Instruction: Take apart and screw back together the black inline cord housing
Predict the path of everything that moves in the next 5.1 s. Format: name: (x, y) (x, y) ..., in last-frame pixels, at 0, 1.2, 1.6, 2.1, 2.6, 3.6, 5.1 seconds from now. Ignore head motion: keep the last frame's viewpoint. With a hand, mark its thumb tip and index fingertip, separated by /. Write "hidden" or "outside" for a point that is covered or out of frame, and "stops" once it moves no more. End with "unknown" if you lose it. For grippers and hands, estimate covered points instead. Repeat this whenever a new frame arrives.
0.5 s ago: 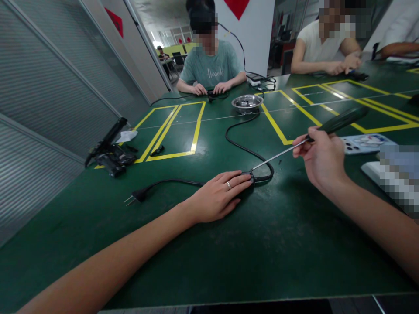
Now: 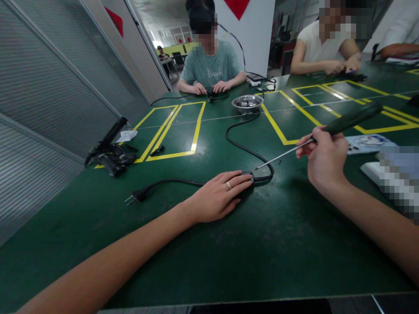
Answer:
green-handled screwdriver: (316, 138) (310, 136) (314, 139) (313, 140) (316, 142) (313, 137) (336, 127)
left hand: (238, 201)/(255, 184) (235, 189)/(238, 174) stops
right hand: (314, 129)/(317, 130) (324, 127)/(312, 120) (327, 124)/(315, 126) (323, 126)/(315, 124) (316, 123)/(312, 135) (322, 123)/(316, 127) (350, 110)/(343, 115)

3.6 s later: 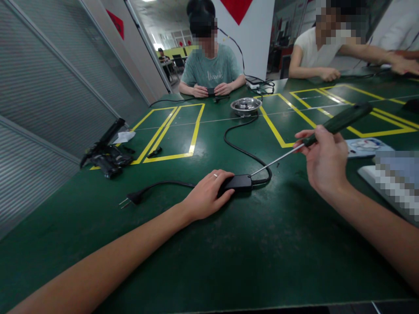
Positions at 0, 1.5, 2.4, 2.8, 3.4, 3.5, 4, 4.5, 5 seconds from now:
green-handled screwdriver: (310, 140) (333, 131) (300, 144) (291, 148) (286, 151) (286, 152) (289, 150) stops
right hand: (319, 127)/(314, 130) (347, 114)/(340, 119) (320, 130)/(305, 131) (306, 137)/(295, 139) (305, 138)/(290, 143) (304, 139)/(290, 143) (309, 136)/(294, 142) stops

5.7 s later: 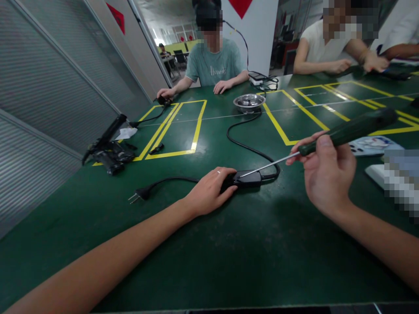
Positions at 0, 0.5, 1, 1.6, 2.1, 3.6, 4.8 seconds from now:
green-handled screwdriver: (306, 149) (300, 157) (298, 151) (298, 150) (296, 150) (297, 148) (296, 152)
right hand: (319, 140)/(314, 139) (305, 148)/(303, 148) (304, 146)/(305, 136) (300, 150)/(305, 134) (300, 149)/(303, 131) (301, 142)/(301, 134) (299, 134)/(294, 142)

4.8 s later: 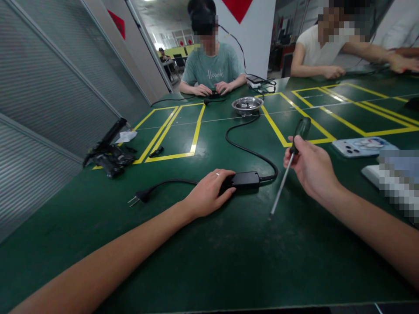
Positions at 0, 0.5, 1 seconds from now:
left hand: (234, 190)/(236, 175) (234, 191)/(238, 170) (237, 195)/(244, 179)
right hand: (295, 137)/(291, 144) (287, 147)/(290, 147) (285, 153)/(288, 148)

